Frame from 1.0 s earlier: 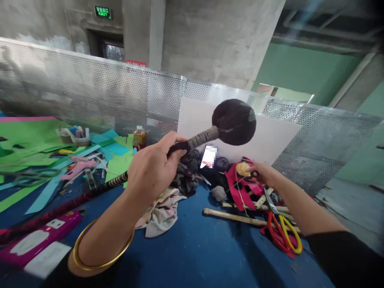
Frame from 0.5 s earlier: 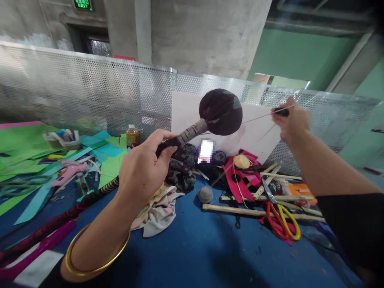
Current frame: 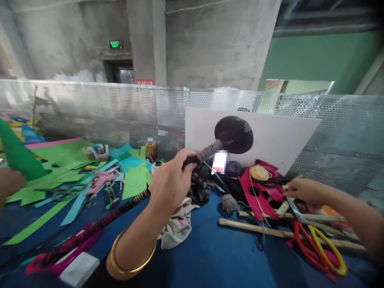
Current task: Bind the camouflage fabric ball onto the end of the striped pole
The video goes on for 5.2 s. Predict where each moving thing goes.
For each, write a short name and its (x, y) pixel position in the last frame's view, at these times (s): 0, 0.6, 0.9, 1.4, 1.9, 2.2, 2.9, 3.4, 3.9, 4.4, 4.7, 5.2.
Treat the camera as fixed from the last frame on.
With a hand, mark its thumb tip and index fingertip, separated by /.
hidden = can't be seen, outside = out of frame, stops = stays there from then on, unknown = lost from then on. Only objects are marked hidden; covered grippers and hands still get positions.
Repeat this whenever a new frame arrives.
gray yarn ball: (229, 203) (225, 199) (223, 198) (223, 197) (225, 201) (224, 200) (226, 199) (224, 195) (225, 190) (226, 197) (228, 204) (235, 204)
left hand: (191, 164)/(193, 159) (195, 166)/(197, 161) (196, 165)/(198, 160) (198, 166)/(199, 160) (200, 167)/(202, 161) (199, 167)/(200, 161) (199, 168)/(202, 163) (201, 168)/(203, 164) (201, 168)/(201, 163) (201, 168)/(201, 163) (202, 169)/(203, 165) (203, 170)/(203, 166)
right hand: (280, 181)/(288, 184) (227, 206)/(225, 194) (238, 194)/(236, 191) (224, 203)/(225, 189) (232, 207)/(229, 198) (230, 204)/(223, 195) (230, 198)/(232, 200) (224, 194)/(227, 192) (232, 187)/(230, 185) (225, 192)/(227, 189) (227, 197)/(228, 195) (239, 202)/(233, 199)

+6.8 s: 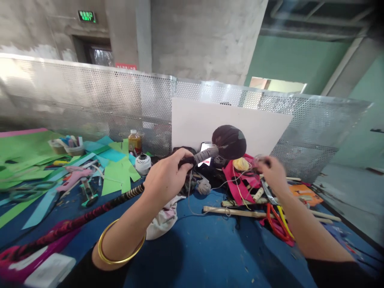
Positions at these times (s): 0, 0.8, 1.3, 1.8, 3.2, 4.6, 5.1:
striped pole with camouflage fabric ball: (144, 187) (214, 200) (193, 238) (192, 238) (192, 235) (181, 228) (219, 231)
small black yarn bundle: (264, 163) (267, 220) (243, 243) (252, 254) hidden hidden hidden
left hand: (189, 165)/(191, 161) (234, 202)/(235, 198) (229, 237)/(234, 232) (230, 239)/(235, 237) (234, 244)/(237, 241) (223, 236)/(229, 225) (232, 242)/(236, 227)
right hand: (268, 162)/(268, 163) (259, 233)/(248, 244) (245, 257)/(247, 279) (253, 275)/outside (255, 222)/(248, 230) (295, 198)/(286, 205) (244, 235)/(233, 220)

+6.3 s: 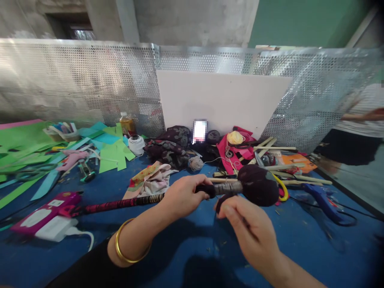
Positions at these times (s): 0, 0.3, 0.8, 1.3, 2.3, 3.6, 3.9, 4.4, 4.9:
striped pole with camouflage fabric ball: (168, 197) (165, 195) (167, 195) (166, 194) (200, 182) (177, 187) (175, 186) stops
small black yarn bundle: (223, 203) hidden hidden hidden hidden (232, 189) hidden hidden hidden
left hand: (207, 197)/(212, 190) (209, 201)/(216, 197) (210, 203)/(218, 197) (206, 202)/(221, 201) (218, 189)/(225, 179) (218, 186)/(225, 180) (220, 191)/(227, 184) (222, 195)/(229, 190) (221, 195)/(233, 193)
right hand: (226, 209)/(221, 221) (234, 188)/(226, 195) (234, 182)/(226, 186) (233, 182)/(226, 188) unknown

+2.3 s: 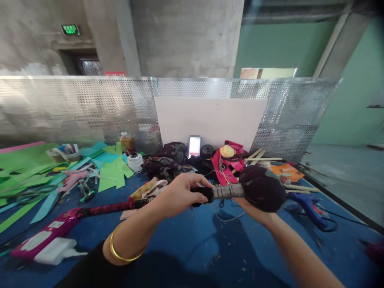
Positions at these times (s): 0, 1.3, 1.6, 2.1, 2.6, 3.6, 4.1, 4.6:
striped pole with camouflage fabric ball: (192, 195) (173, 202) (172, 201) (171, 199) (172, 198) (195, 194) (184, 193) (179, 198)
left hand: (207, 201)/(213, 192) (211, 199)/(217, 193) (213, 203)/(219, 197) (214, 207)/(221, 202) (214, 207)/(225, 205) (208, 200)/(215, 194) (209, 193)/(211, 187) (211, 196)/(215, 190)

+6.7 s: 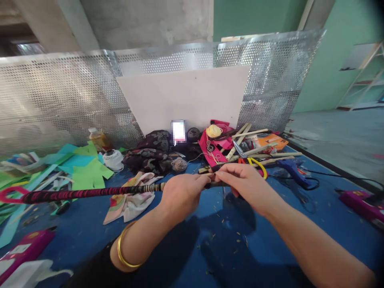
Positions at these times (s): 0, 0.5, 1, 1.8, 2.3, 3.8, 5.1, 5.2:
striped pole with camouflage fabric ball: (147, 188) (132, 180) (169, 186) (160, 195) (155, 197) (157, 193) (181, 187) (180, 187)
left hand: (197, 187)/(206, 184) (184, 177)/(191, 171) (191, 188)/(197, 180) (196, 188)/(200, 181) (197, 186)/(202, 180) (207, 194)/(213, 192) (195, 189)/(199, 179) (195, 188)/(198, 179)
right hand: (217, 172)/(216, 182) (246, 148)/(244, 156) (214, 170)/(212, 168) (202, 199)/(206, 214) (206, 194)/(205, 205) (213, 173)/(210, 179) (212, 173)/(208, 166) (205, 189)/(199, 181)

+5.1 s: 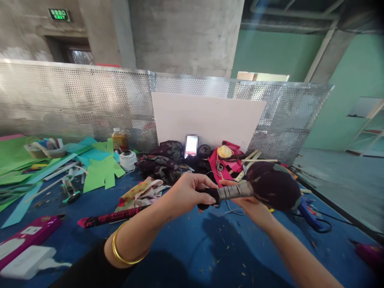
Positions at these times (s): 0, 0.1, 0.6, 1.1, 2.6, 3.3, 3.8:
striped pole with camouflage fabric ball: (201, 198) (200, 197) (190, 202) (190, 204) (171, 200) (166, 195) (169, 195)
small black yarn bundle: hidden hidden (232, 196) (227, 211) hidden hidden hidden
left hand: (215, 202)/(218, 194) (215, 202)/(218, 193) (215, 199)/(218, 192) (219, 201)/(218, 196) (215, 203)/(219, 197) (216, 207)/(224, 204) (222, 208)/(228, 207)
right hand: (228, 191)/(223, 183) (222, 205)/(214, 196) (233, 211)/(224, 218) (229, 223)/(226, 235) (240, 194)/(234, 204) (236, 189)/(232, 200) (236, 188)/(233, 199)

